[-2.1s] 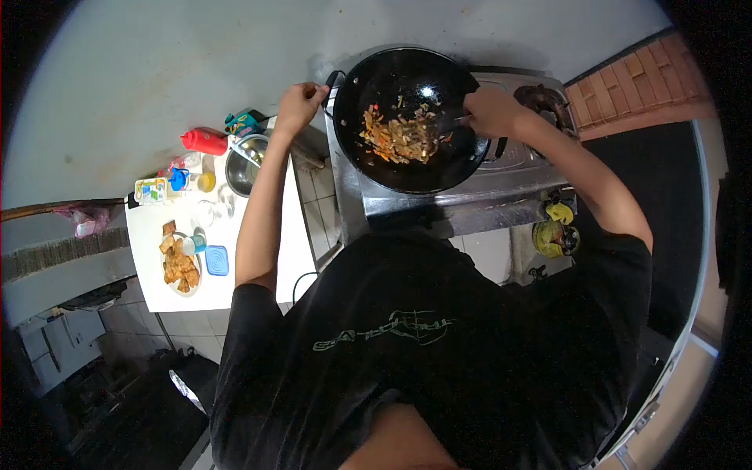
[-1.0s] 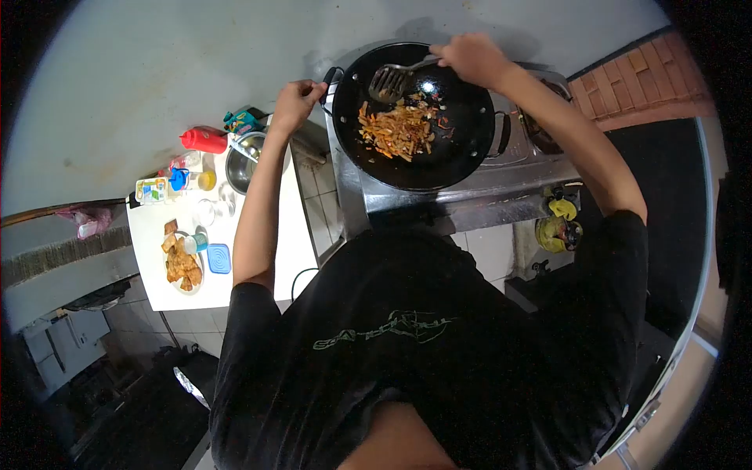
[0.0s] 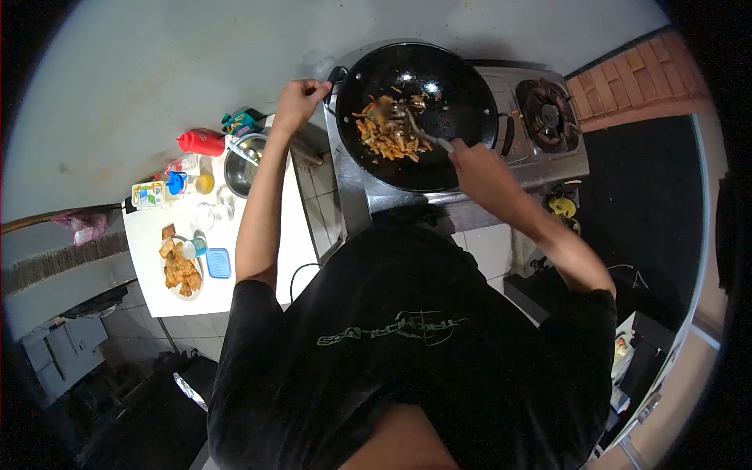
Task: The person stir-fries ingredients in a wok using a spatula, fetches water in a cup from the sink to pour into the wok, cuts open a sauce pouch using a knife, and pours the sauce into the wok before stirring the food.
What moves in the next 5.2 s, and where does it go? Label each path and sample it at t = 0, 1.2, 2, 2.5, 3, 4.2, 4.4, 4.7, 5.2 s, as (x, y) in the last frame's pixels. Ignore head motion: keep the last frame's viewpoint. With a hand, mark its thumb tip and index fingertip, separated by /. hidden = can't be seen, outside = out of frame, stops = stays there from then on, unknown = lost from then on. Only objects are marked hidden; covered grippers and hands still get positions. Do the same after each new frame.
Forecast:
slotted metal spatula: (418, 132) (414, 82) (424, 106) (426, 105) (451, 107) (426, 107) (436, 124) (480, 100) (413, 70)
orange-brown stir-fry mixture: (390, 133) (420, 128) (408, 135) (406, 137) (409, 133) (405, 137) (405, 139) (409, 126) (403, 129)
right hand: (463, 151)/(466, 147) (444, 52)/(429, 49) (462, 97)/(467, 94) (466, 99)/(473, 97) (486, 112)/(485, 108) (468, 97)/(471, 94) (482, 122)/(489, 122) (504, 105)/(505, 102) (450, 59)/(445, 53)

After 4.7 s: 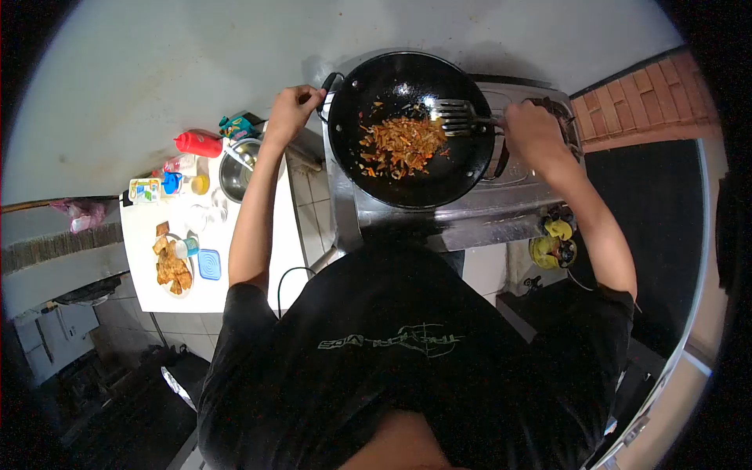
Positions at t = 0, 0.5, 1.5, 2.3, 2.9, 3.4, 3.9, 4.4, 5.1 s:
slotted metal spatula: (477, 119) (410, 84) (454, 113) (467, 119) (409, 119) (423, 132) (447, 106) (434, 123) (420, 123)
orange-brown stir-fry mixture: (402, 143) (396, 146) (400, 154) (400, 146) (399, 156) (409, 155) (409, 149) (409, 160) (392, 153)
right hand: (502, 126)/(503, 123) (449, 74)/(444, 68) (483, 102)/(486, 98) (496, 120)/(498, 118) (458, 103)/(455, 95) (453, 129)/(463, 130) (484, 99)/(481, 93) (482, 107)/(480, 105) (452, 111)/(464, 104)

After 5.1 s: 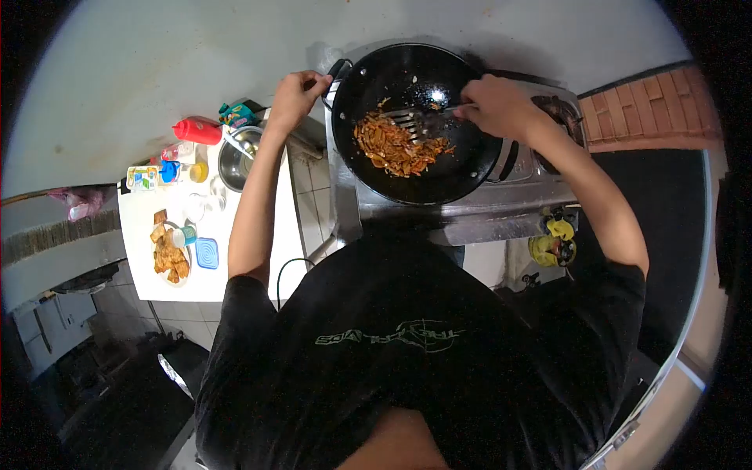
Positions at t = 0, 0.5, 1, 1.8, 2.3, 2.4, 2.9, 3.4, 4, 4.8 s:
slotted metal spatula: (428, 117) (434, 133) (431, 130) (408, 112) (433, 93) (454, 68) (450, 79) (436, 123) (432, 86) (444, 121)
orange-brown stir-fry mixture: (397, 147) (399, 144) (392, 137) (408, 146) (414, 149) (414, 144) (411, 149) (405, 152) (412, 140) (412, 146)
right hand: (462, 107)/(475, 100) (470, 136)/(472, 131) (475, 127)/(473, 122) (455, 80)/(442, 75) (483, 77)/(470, 68) (494, 61)/(486, 53) (491, 81)/(482, 67) (497, 145)/(491, 133) (473, 86)/(467, 80) (481, 108)/(482, 100)

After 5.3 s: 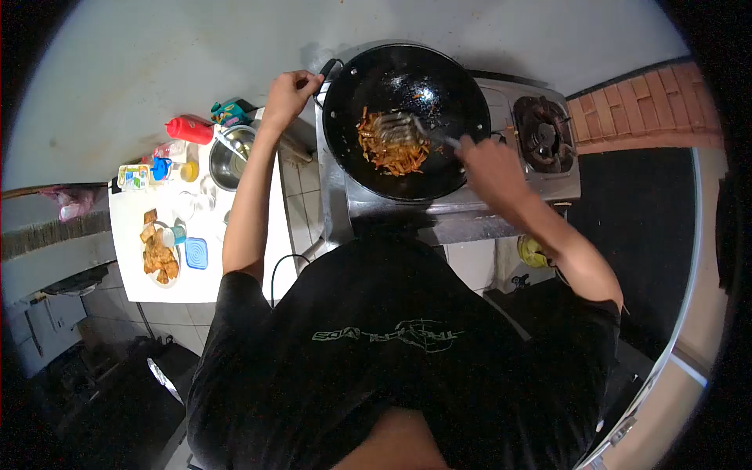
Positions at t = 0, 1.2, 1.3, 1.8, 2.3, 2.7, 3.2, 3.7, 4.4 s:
slotted metal spatula: (424, 134) (407, 110) (413, 111) (411, 113) (420, 123) (429, 134) (435, 152) (445, 171) (445, 171)
black stove knob: hidden hidden hidden hidden hidden hidden hidden (370, 236) (397, 225)
left hand: (323, 74)/(314, 82) (323, 72)/(313, 79) (322, 72)/(313, 80) (324, 69)/(317, 75) (323, 69)/(316, 75) (324, 70)/(317, 74) (314, 80)/(303, 88) (394, 228)/(379, 235) (414, 228)/(411, 233)
right hand: (469, 153)/(473, 146) (447, 88)/(452, 85) (455, 92)/(459, 88) (453, 86)/(448, 82) (456, 115)/(465, 109) (468, 154)/(480, 154) (463, 174)/(476, 156) (510, 216)/(528, 197) (505, 293)/(507, 290)

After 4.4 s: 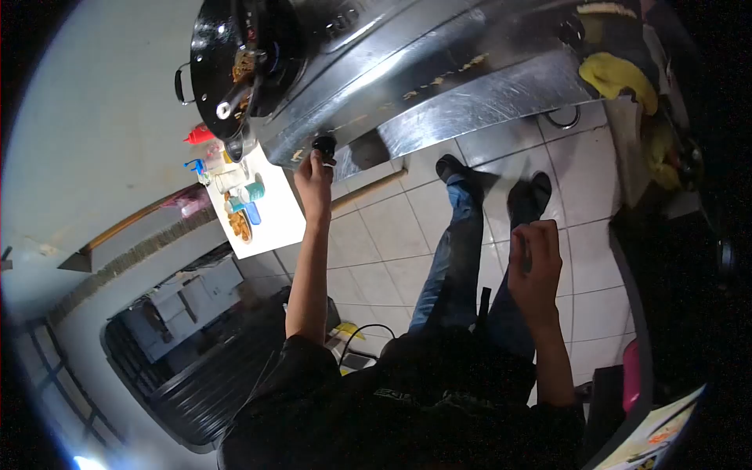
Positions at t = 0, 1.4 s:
black stove knob: (324, 147) (270, 149)
left hand: (315, 148)/(330, 152) (284, 318)/(280, 303)
right hand: (515, 236)/(518, 231) (503, 217)/(509, 210)

